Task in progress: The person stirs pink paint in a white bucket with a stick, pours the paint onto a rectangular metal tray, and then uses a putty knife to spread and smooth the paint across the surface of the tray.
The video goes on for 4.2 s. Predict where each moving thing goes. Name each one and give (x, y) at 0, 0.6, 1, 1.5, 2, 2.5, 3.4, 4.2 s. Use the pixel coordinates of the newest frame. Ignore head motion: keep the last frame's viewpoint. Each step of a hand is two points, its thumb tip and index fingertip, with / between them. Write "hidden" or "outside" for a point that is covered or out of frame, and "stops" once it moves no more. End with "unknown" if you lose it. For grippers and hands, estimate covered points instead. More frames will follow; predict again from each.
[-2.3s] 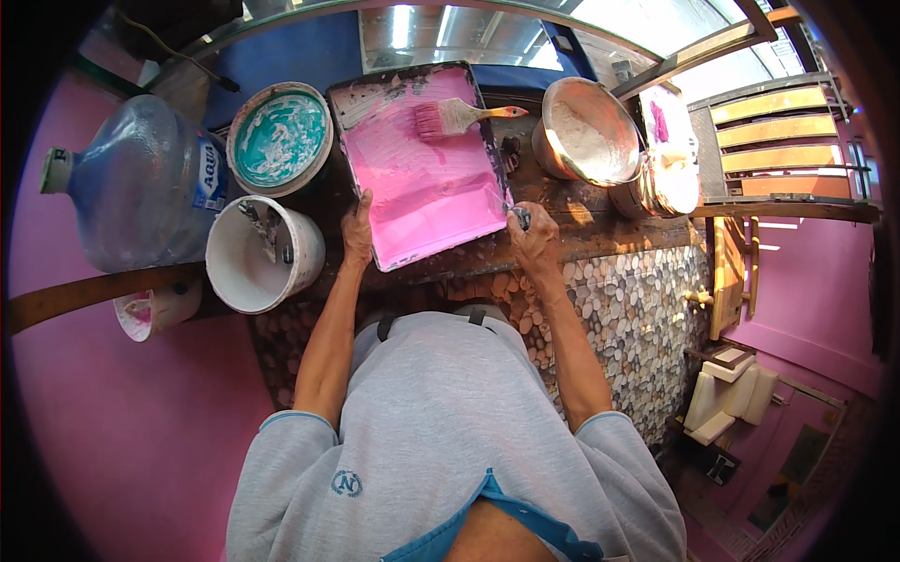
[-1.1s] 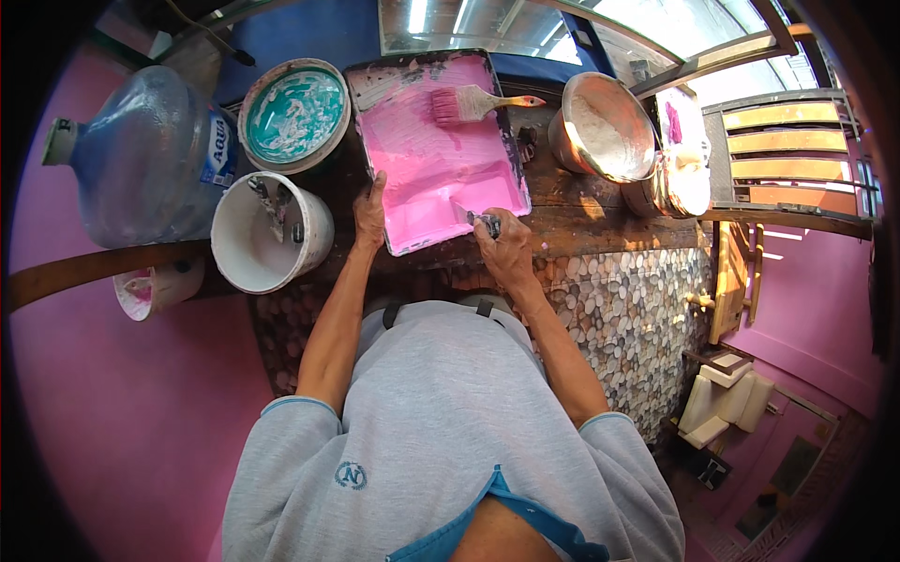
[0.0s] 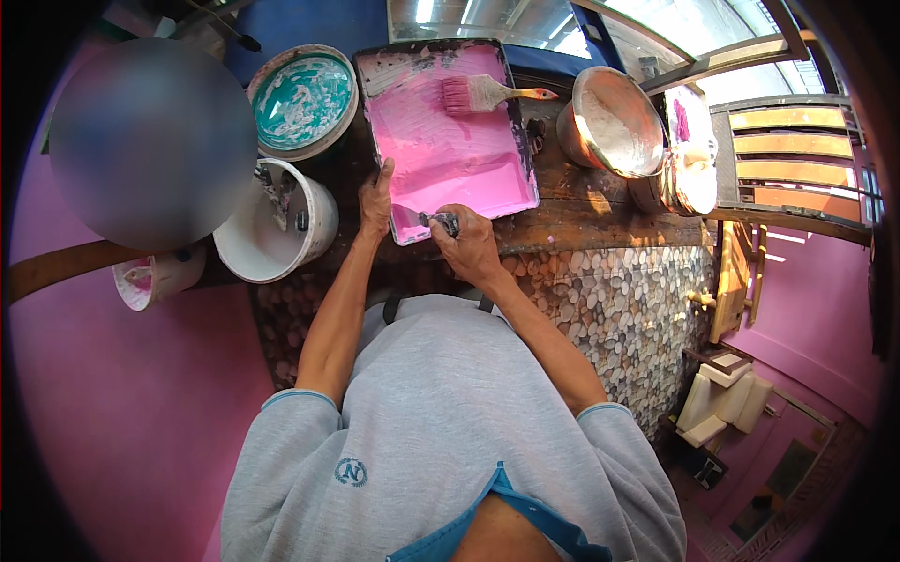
putty knife with dark handle: (427, 219) (490, 207) (488, 204) (503, 203) (532, 195) (532, 196) (485, 210) (436, 222)
right hand: (437, 220)/(445, 212) (494, 216)/(502, 206) (494, 213)/(502, 204) (512, 209)/(520, 203) (535, 201)/(543, 194) (540, 201)/(547, 193) (493, 213)/(503, 206) (439, 230)/(444, 219)

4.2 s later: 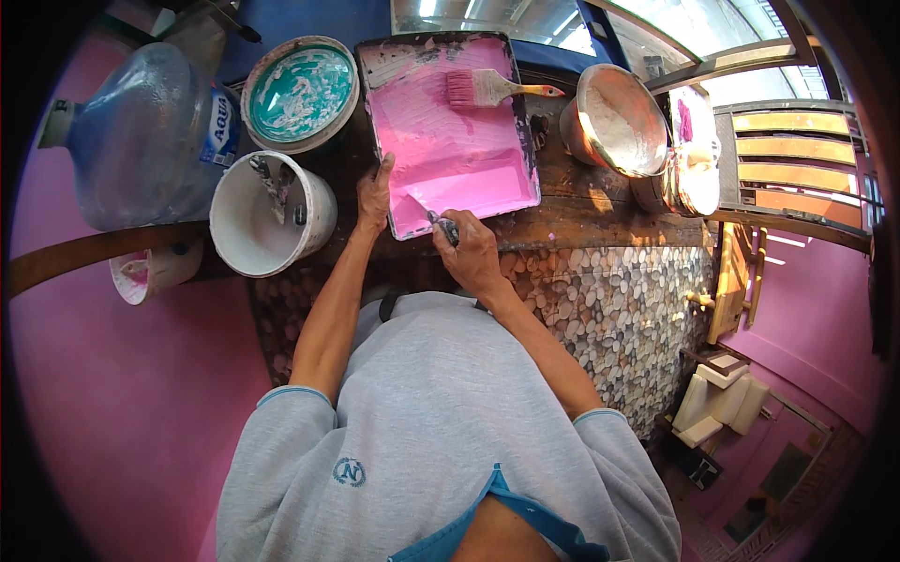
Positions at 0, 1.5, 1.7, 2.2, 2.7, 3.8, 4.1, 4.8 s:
putty knife with dark handle: (435, 218) (486, 200) (501, 199) (493, 200) (436, 207) (535, 193) (545, 192) (567, 189)
black rectangular tray of pink paint: (447, 135) (462, 127) (454, 127) (457, 126) (453, 131) (454, 129) (457, 127) (472, 112)
left hand: (388, 155)/(396, 164) (399, 148)/(405, 155) (396, 148)/(395, 148) (398, 145)/(400, 147) (394, 148)/(399, 152) (398, 151)/(397, 151) (397, 150)/(400, 152) (405, 141)/(409, 143)
right hand: (437, 227)/(443, 215) (488, 205)/(497, 198) (508, 204)/(517, 197) (497, 208)/(504, 201) (440, 216)/(446, 205) (537, 199)/(544, 193) (544, 197)/(551, 192) (564, 194)/(571, 190)

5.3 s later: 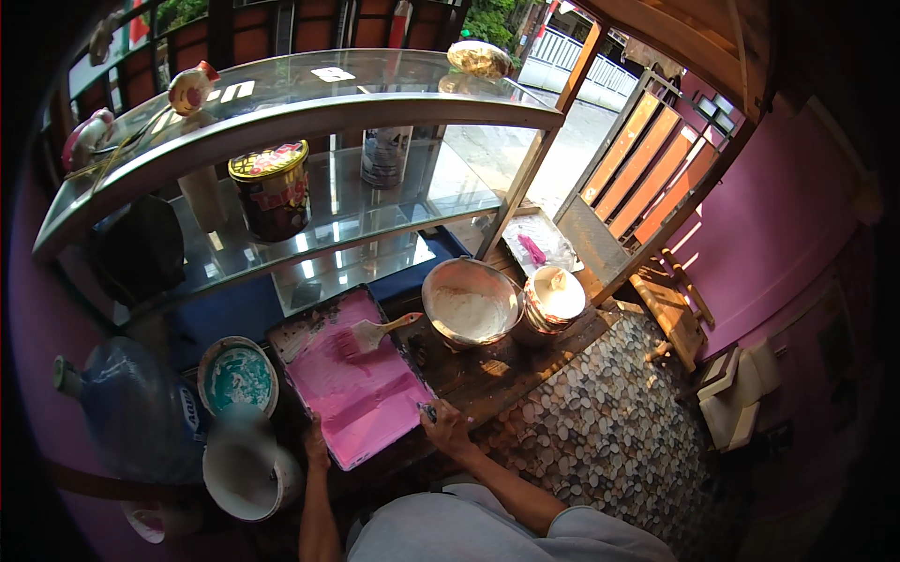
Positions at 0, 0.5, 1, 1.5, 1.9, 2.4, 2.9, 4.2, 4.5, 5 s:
putty knife with dark handle: (423, 407) (399, 441) (383, 460) (370, 469) (359, 461) (356, 457) (351, 461) (366, 437) (378, 426) (411, 391)
left hand: (315, 414)/(323, 412) (309, 431)/(318, 428) (309, 437)/(323, 439) (313, 440)/(326, 445) (313, 434)/(322, 432) (314, 430)/(324, 433) (317, 430)/(323, 429) (314, 406)/(323, 404) (314, 396)/(325, 396) (319, 390)/(327, 395)
right hand: (424, 412)/(429, 406) (401, 443)/(407, 434) (388, 461)/(392, 453) (378, 470)/(381, 461) (367, 459)/(371, 450) (360, 458)/(364, 449) (355, 462)/(359, 453) (371, 439)/(377, 432) (384, 425)/(389, 421) (414, 391)/(419, 385)

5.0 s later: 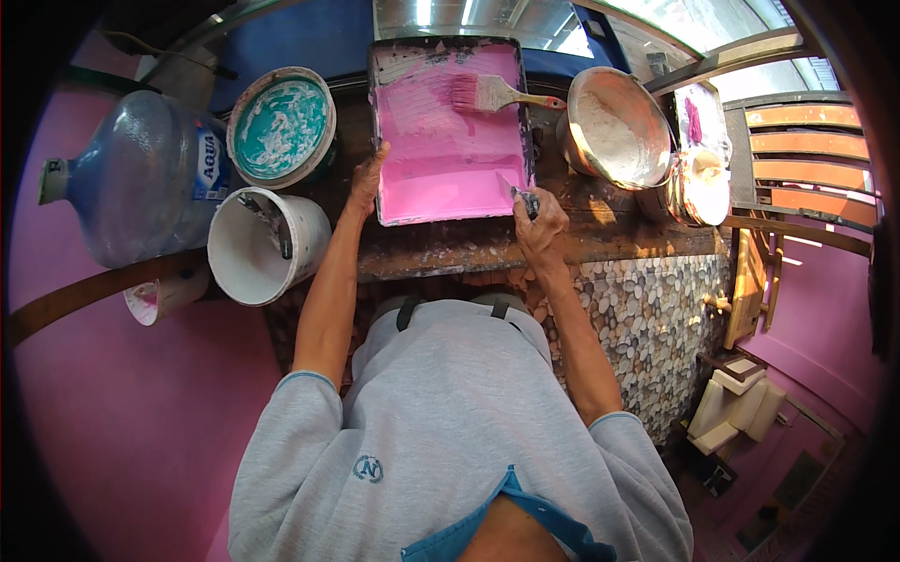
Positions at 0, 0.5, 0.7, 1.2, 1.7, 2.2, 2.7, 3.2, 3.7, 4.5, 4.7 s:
putty knife with dark handle: (516, 194) (500, 200) (504, 198) (505, 201) (500, 206) (506, 159) (497, 155) (525, 177) (484, 161) (474, 158) (499, 186)
left hand: (385, 146)/(395, 154) (363, 175)/(371, 177) (356, 239)/(355, 228) (318, 361)/(324, 366) (327, 371)/(334, 373) (336, 376)/(343, 377) (348, 378)/(354, 379) (349, 374)/(355, 374) (343, 372)/(349, 371) stops
right hand: (520, 196)/(530, 190) (505, 203)/(515, 196) (507, 204)/(517, 195) (503, 206)/(513, 197) (504, 214)/(511, 201) (518, 160)/(519, 151) (501, 147)/(506, 140) (533, 175)/(536, 166) (494, 155)/(497, 149) (478, 151)/(481, 142) (500, 181)/(512, 170)

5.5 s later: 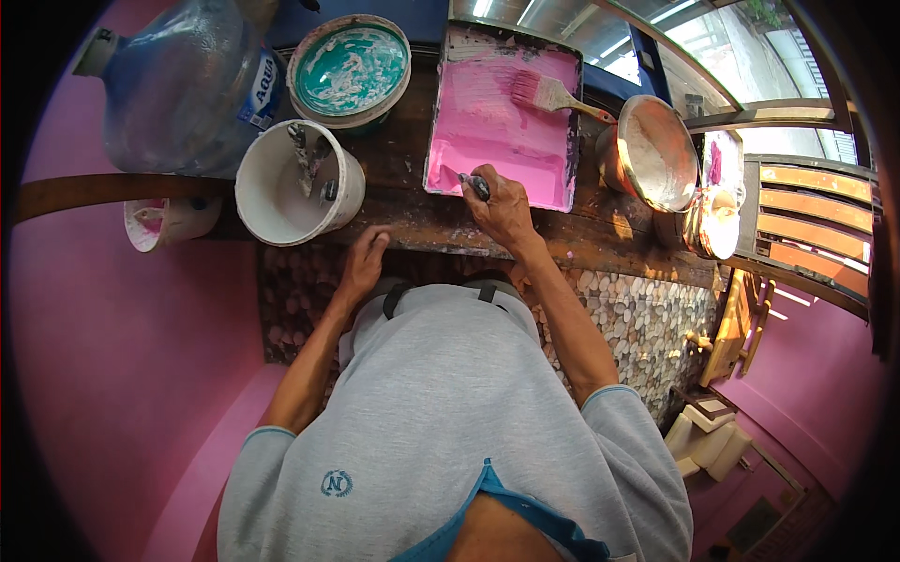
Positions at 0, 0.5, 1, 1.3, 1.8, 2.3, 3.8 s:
putty knife with dark handle: (464, 178) (488, 169) (535, 175) (565, 186) (576, 196) (591, 189) (596, 189)
black rectangular tray of pink paint: (505, 117) (509, 115) (509, 114) (507, 116) (510, 110) (512, 98) (510, 102)
left hand: (384, 234)/(389, 232) (445, 96)/(449, 101) (458, 87)/(468, 103) (456, 92)/(468, 106) (457, 86)/(468, 99) (463, 69)/(472, 86) (434, 225)/(437, 222)
right hand: (466, 185)/(477, 180) (489, 171)/(502, 172) (545, 177)/(552, 180) (571, 192)/(578, 193) (582, 200)/(588, 203) (609, 201)/(602, 205) (608, 196)/(609, 194)

